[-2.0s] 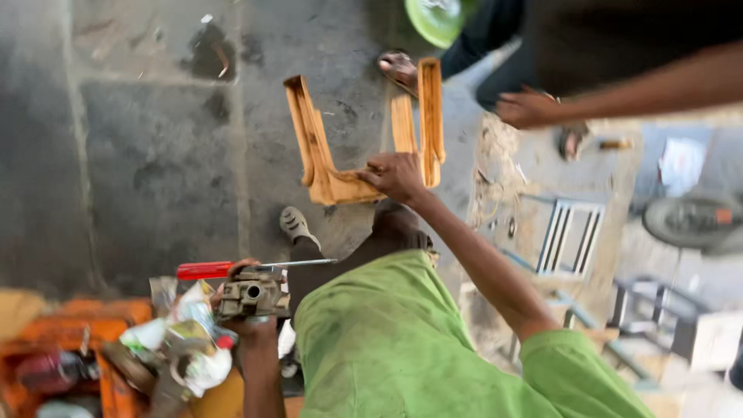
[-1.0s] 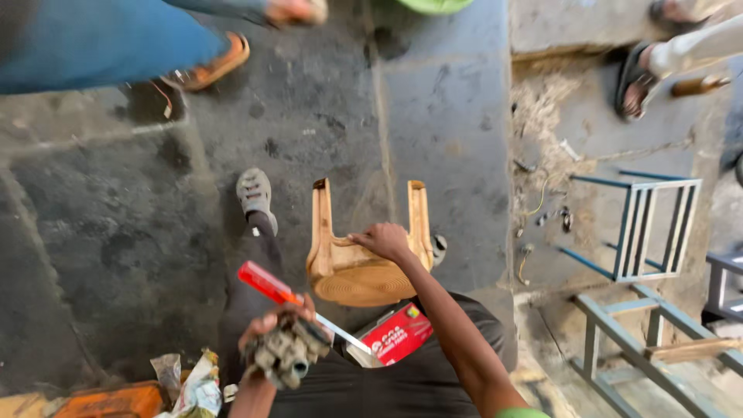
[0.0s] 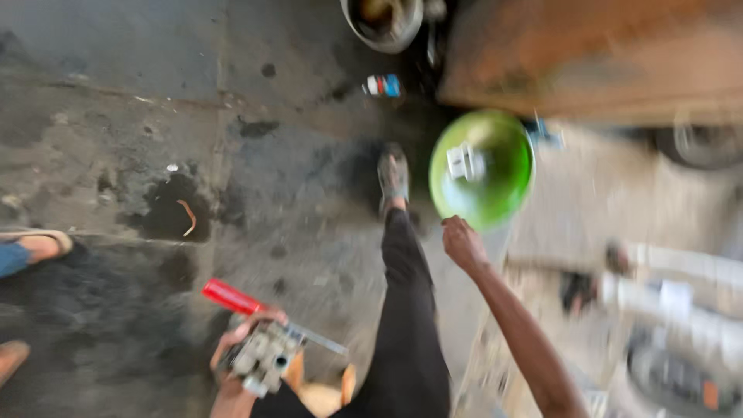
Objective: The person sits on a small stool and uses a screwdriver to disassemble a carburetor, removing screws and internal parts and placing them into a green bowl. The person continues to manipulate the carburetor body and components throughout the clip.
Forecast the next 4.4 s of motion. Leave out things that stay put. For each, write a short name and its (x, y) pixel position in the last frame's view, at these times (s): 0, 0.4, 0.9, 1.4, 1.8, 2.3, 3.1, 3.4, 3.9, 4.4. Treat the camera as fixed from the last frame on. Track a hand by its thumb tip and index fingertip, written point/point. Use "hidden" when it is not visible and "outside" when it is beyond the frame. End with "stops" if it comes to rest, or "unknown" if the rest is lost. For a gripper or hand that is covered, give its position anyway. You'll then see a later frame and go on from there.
tan plastic stool: (320, 392) (320, 392) (320, 392) (320, 392) (320, 392) (320, 392) (320, 392) (320, 392) outside outside
metal carburetor: (262, 358) (318, 281) (347, 274) (346, 284) (319, 302) (301, 353) outside outside outside outside
red-handled screwdriver: (262, 312) (308, 250) (337, 250) (339, 258) (314, 274) (299, 320) outside outside outside (272, 412)
green bowl: (482, 170) (482, 170) (482, 170) (482, 170) (477, 141) (478, 231) (380, 304) (369, 309) stops
metal gasket: (466, 163) (466, 163) (466, 163) (466, 163) (438, 108) (447, 215) (366, 296) (358, 301) stops
dirty toothbrush: hidden hidden (455, 25) (433, 136) (450, 157) (461, 230) (375, 302) (372, 314) stops
thin pale stick: hidden hidden hidden (448, 114) (460, 135) (460, 213) (382, 279) (357, 300) stops
thin metal wire: hidden hidden hidden hidden hidden (456, 214) (385, 289) (363, 313) stops
left hand: (245, 326)/(282, 314) (291, 264)/(321, 257) (322, 259)/(350, 250) (321, 271)/(350, 264) (294, 290)/(323, 285) (281, 345)/(309, 342) outside outside outside outside
right hand: (450, 231)/(448, 228) (428, 73)/(429, 58) (422, 58)/(420, 52) (431, 154)/(434, 141) (441, 187)/(438, 189) (464, 269)/(468, 269) (394, 339)/(395, 335) (370, 366)/(372, 363) (320, 404)/(324, 415) (315, 400)/(321, 412)

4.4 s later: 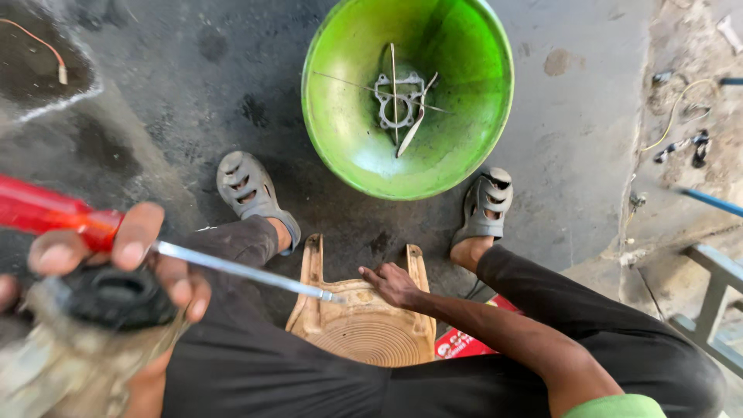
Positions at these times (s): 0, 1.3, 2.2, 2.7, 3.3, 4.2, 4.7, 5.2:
metal carburetor: (87, 343) hidden (71, 252) (9, 284) outside (50, 237) (3, 300) outside
red-handled screwdriver: (122, 232) hidden (373, 154) (157, 132) (91, 125) (336, 189) (125, 161) (101, 169)
metal gasket: (398, 100) (398, 100) (398, 100) (395, 93) (423, 117) (521, 132) (508, 158) (508, 158)
thin pale stick: (394, 91) (394, 91) (394, 91) (394, 91) (394, 91) (394, 91) (394, 91) (419, 86)
thin metal wire: (377, 92) (423, 147) (551, 152) stops
right hand: (361, 269)/(378, 286) (426, 154)/(432, 150) (442, 143)/(445, 134) (388, 123)/(391, 119) (410, 132)/(417, 116) (506, 165)/(521, 150) (423, 118)/(432, 106) (418, 125)/(428, 119)

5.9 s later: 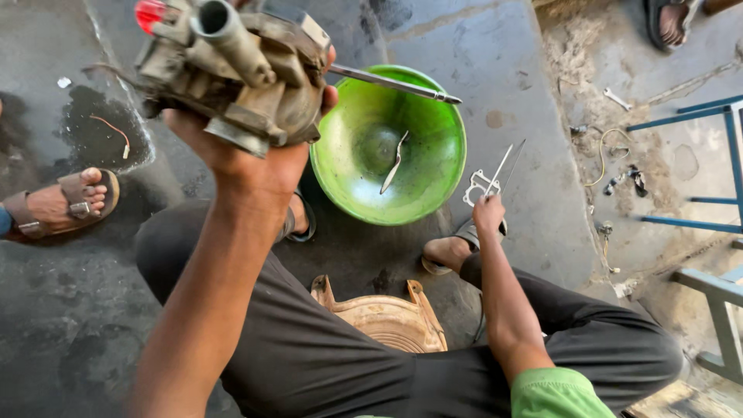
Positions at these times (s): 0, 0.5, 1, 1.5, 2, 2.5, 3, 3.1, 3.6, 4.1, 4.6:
metal carburetor: (238, 72) (282, 88) (351, 133) (419, 209) (481, 238) (449, 203) (437, 180) (438, 193) (438, 193) (440, 200) (459, 217)
red-handled screwdriver: (348, 73) (364, 84) (373, 97) (421, 160) (485, 187) (538, 200) (591, 242) (568, 238) (527, 246) (547, 237) (571, 252)
green bowl: (388, 144) (390, 154) (393, 196) stops
thin pale stick: (499, 170) (507, 201) stops
left hand: (149, 88)/(264, 36) (211, 57)/(304, 23) (306, 85)/(390, 75) (419, 167)/(452, 179) (488, 205)/(499, 222) (428, 169)/(467, 180) (411, 161)/(449, 157) (411, 163)/(447, 160) (413, 165)/(440, 163) (425, 188)/(442, 166) (453, 226)/(466, 176)
right hand: (481, 192)/(490, 197) (418, 207)/(415, 216) (478, 213)/(481, 213) (548, 193)/(558, 177) (479, 173)/(492, 132) (585, 190)/(582, 196) (567, 279)/(557, 246) (554, 275)/(540, 251) (533, 263)/(508, 258) (539, 258)/(524, 245) (545, 248)/(539, 244)

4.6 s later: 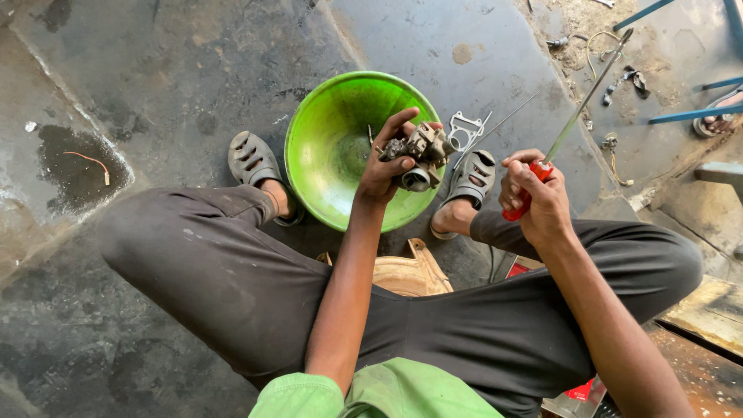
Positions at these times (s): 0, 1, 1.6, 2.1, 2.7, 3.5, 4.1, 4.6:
metal carburetor: (418, 154) (458, 154) (473, 162) (496, 152) stops
red-handled screwdriver: (544, 163) (524, 147) (521, 158) (539, 157) (537, 163) (539, 152) (533, 151) (541, 149)
left hand: (411, 165)/(417, 110) (470, 188)/(456, 117) (460, 183)/(470, 141) (469, 173)/(474, 147) (465, 160)/(459, 140) (473, 157)/(475, 138) (453, 145)/(457, 140) (462, 150)/(463, 127)
right hand: (517, 166)/(512, 163) (496, 156)/(495, 125) (481, 196)/(488, 138) (484, 185)/(509, 133) (483, 196)/(515, 129) (492, 180)/(510, 132) (472, 185)/(512, 131) (486, 176)/(521, 129)

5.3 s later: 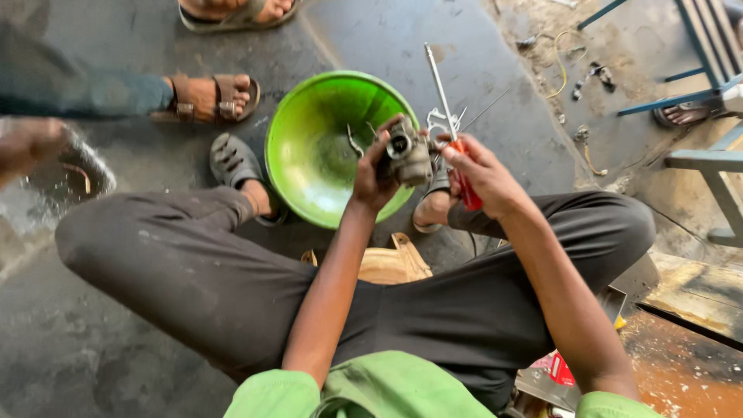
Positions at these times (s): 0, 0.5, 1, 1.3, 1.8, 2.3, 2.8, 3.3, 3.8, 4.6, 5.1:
metal carburetor: (406, 153) (357, 142) (349, 142) (349, 138) (346, 142) (342, 145) (344, 144) (344, 149) (345, 149) (356, 143) (355, 141)
red-handled screwdriver: (454, 139) (420, 197) (410, 205) (412, 207) (413, 207) (410, 195) (413, 200) (416, 208) (418, 210) (418, 221) (418, 223)
left hand: (385, 137)/(402, 120) (330, 129)/(334, 120) (319, 135)/(334, 122) (320, 132)/(328, 120) (325, 134)/(323, 127) (319, 140)/(317, 136) (316, 139)/(314, 135) (325, 141)/(320, 136) (326, 139)/(321, 134) (342, 133)/(336, 124) (342, 133)/(335, 123)
right hand: (451, 154)/(439, 143) (433, 204)/(420, 188) (417, 210)/(405, 199) (423, 205)/(406, 203) (422, 209)/(408, 211) (424, 197)/(419, 184) (432, 194)/(418, 210) (413, 224)/(424, 212) (410, 225)/(419, 216) (398, 210)/(406, 212) (395, 204)/(399, 211)

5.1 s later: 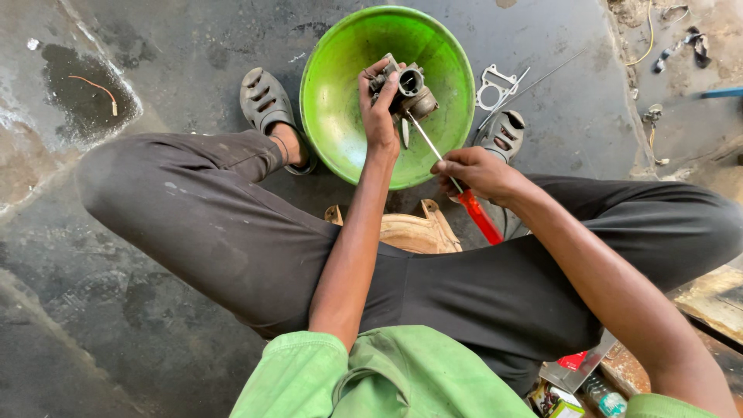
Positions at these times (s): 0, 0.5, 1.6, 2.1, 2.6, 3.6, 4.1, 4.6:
metal carburetor: (406, 89) (401, 90) (387, 84) (426, 90) (386, 93) (363, 74) (363, 76) (375, 82)
red-handled screwdriver: (461, 193) (451, 192) (458, 126) (488, 126) (484, 138) (468, 163) stops
left hand: (393, 78)/(386, 64) (381, 75)/(374, 63) (361, 75)/(362, 63) (389, 83)/(409, 78) (355, 81)/(374, 69) (323, 71)/(333, 44) (323, 74)/(335, 44) (343, 72)/(348, 52)
right hand: (440, 169)/(442, 177) (424, 156)/(424, 167) (436, 128)/(450, 133) (428, 123)/(431, 117) (429, 126)/(442, 105) (476, 157)/(456, 134) (486, 154)/(456, 140) (476, 159)/(456, 143)

